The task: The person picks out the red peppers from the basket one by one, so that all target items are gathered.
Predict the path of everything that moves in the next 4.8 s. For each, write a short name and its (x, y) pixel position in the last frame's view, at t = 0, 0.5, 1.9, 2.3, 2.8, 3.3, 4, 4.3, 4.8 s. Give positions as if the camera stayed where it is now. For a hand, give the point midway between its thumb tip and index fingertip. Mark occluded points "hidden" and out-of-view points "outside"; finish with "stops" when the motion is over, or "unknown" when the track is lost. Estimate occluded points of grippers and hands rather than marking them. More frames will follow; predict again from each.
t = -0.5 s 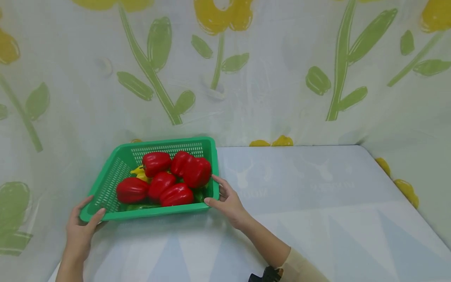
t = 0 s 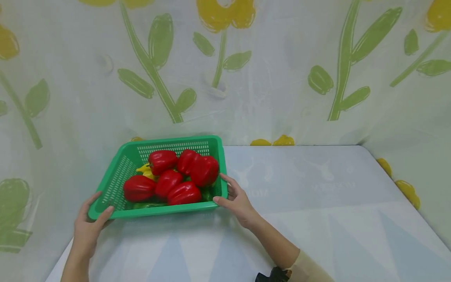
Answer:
green plastic basket: (162, 177) (162, 177) (187, 178) (187, 177) (188, 177) (190, 177) (203, 176) stops
red bell pepper: (204, 171) (204, 170) (227, 174) (227, 174) (227, 174) (227, 173) (238, 172) stops
red bell pepper: (184, 194) (184, 194) (206, 197) (207, 196) (207, 197) (207, 197) (219, 196) stops
left hand: (104, 200) (105, 199) (129, 198) (130, 199) (131, 199) (132, 199) (145, 199) stops
right hand: (216, 186) (217, 186) (241, 191) (242, 191) (243, 191) (244, 191) (256, 189) stops

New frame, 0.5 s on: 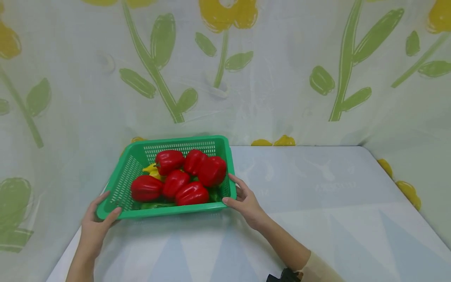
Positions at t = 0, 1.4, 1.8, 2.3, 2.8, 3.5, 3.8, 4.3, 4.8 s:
green plastic basket: (171, 177) (195, 178) (195, 178) (195, 177) (197, 177) (211, 176) stops
red bell pepper: (212, 171) (235, 174) (236, 174) (235, 174) (235, 174) (247, 173) stops
red bell pepper: (192, 194) (215, 198) (215, 197) (215, 197) (216, 197) (227, 196) stops
left hand: (113, 200) (137, 198) (138, 199) (139, 199) (140, 199) (153, 199) stops
right hand: (225, 187) (250, 192) (251, 192) (252, 192) (253, 192) (265, 190) stops

